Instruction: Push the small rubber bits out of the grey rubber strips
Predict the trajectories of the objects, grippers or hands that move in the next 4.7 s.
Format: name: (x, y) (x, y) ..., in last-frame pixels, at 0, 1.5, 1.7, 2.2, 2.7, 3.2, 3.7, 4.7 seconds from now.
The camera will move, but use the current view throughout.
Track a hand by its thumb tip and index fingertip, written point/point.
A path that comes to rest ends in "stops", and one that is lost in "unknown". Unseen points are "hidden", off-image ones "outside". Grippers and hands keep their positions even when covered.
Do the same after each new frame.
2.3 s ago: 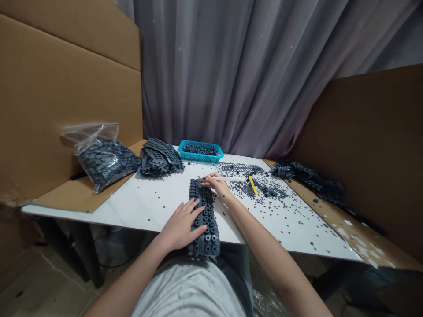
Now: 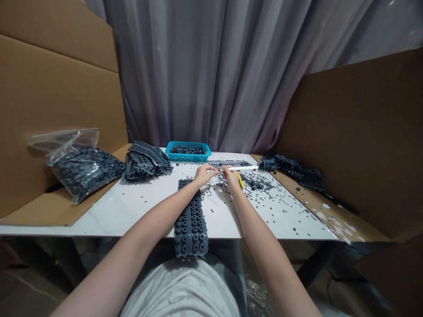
white stick tool: (242, 168) (199, 198) (198, 198) (196, 192) (197, 192) (202, 193) (195, 192) (227, 178)
left hand: (218, 170)/(216, 166) (193, 237)/(193, 215) stops
right hand: (223, 166)/(225, 171) (183, 196)/(183, 197) (184, 192)/(183, 195) (183, 195)/(185, 195) (184, 196)/(185, 196) (188, 187)/(187, 189) (184, 197)/(184, 197) (215, 169)/(214, 170)

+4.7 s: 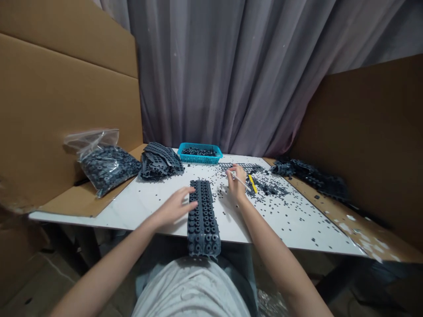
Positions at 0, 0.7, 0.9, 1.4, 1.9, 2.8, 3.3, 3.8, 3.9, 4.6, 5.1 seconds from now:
white stick tool: (240, 180) (245, 179) (232, 183) (217, 193) (217, 214) (221, 224) (218, 211) (219, 215) (219, 206) (218, 204) (216, 199)
grey rubber strip: (202, 217) (201, 193) stops
left hand: (197, 201)/(197, 190) (204, 168)/(203, 164) (202, 170)/(200, 166) (189, 235)/(195, 224) (185, 234)/(195, 223) (179, 234)/(194, 223) stops
right hand: (228, 171)/(227, 172) (231, 171)/(230, 173) (214, 180)/(214, 182) (199, 198)/(199, 199) (197, 217)/(197, 218) (198, 209)/(196, 211) (199, 212)/(197, 211) (197, 203)/(196, 204) (199, 200)/(197, 200) (200, 197)/(199, 199) (198, 202)/(198, 202)

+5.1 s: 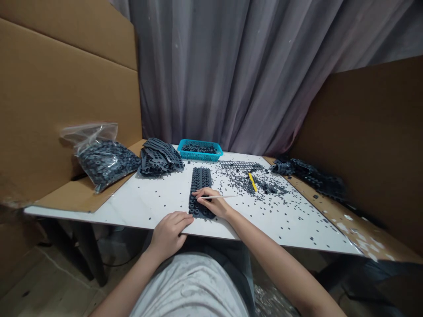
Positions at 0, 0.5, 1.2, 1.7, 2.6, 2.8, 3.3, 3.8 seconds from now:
white stick tool: (217, 196) (217, 197) (220, 194) (216, 195) (214, 190) stops
right hand: (198, 199)/(198, 199) (198, 199)/(197, 199) (204, 188)/(202, 188) (197, 195)/(197, 196) (197, 191)/(197, 192) (196, 191)/(197, 192) (198, 188)/(199, 188) (198, 187)/(196, 188)

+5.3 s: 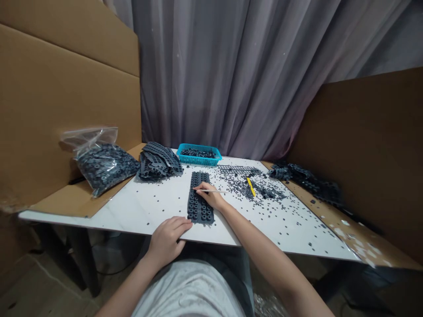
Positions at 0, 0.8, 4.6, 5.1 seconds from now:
white stick tool: (211, 190) (241, 181) (284, 181) (274, 176)
grey rubber strip: (200, 195) (201, 195) hidden (163, 158)
left hand: (177, 237)/(192, 226) (187, 241)/(194, 225) unknown
right hand: (197, 190)/(197, 191) (230, 174)/(231, 178) (288, 179)/(287, 182) (276, 177)/(277, 171)

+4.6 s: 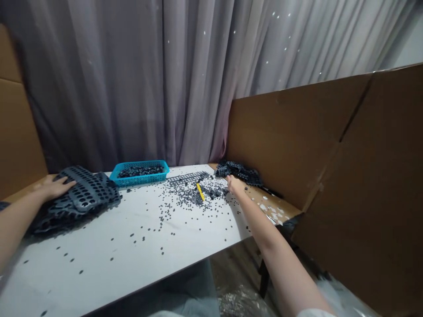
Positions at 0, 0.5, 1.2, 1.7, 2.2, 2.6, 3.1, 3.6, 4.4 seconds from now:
white stick tool: (225, 180) (218, 176) (189, 122) (179, 131) (197, 223) (195, 233) (202, 243) (202, 244) (199, 234)
grey rubber strip: hidden (86, 191) (68, 196) stops
grey rubber strip: hidden hidden (169, 184) (148, 164) (154, 228) stops
right hand: (226, 177)/(227, 179) (220, 177)/(219, 172) (184, 139)/(179, 147) (169, 151)/(159, 158) (177, 236)/(182, 255) (176, 245)/(175, 244) (180, 253)/(181, 254) (180, 254)/(181, 255) (179, 241)/(179, 242)

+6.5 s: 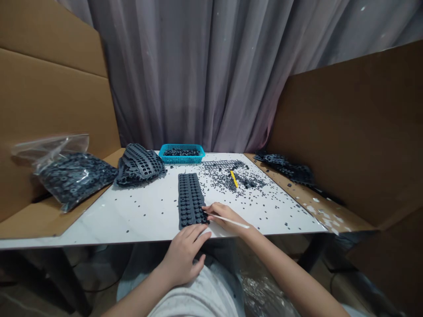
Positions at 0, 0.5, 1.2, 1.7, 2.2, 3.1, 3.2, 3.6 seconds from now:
white stick tool: (229, 220) (227, 208) (226, 203) (226, 207) (228, 214) (227, 214) (228, 212) (232, 193)
right hand: (208, 217)/(207, 217) (215, 199)/(214, 200) (209, 205)/(206, 204) (208, 208)/(207, 209) (206, 209)/(203, 206) (208, 211)/(205, 208) (208, 208)/(205, 206) (217, 192)/(215, 195)

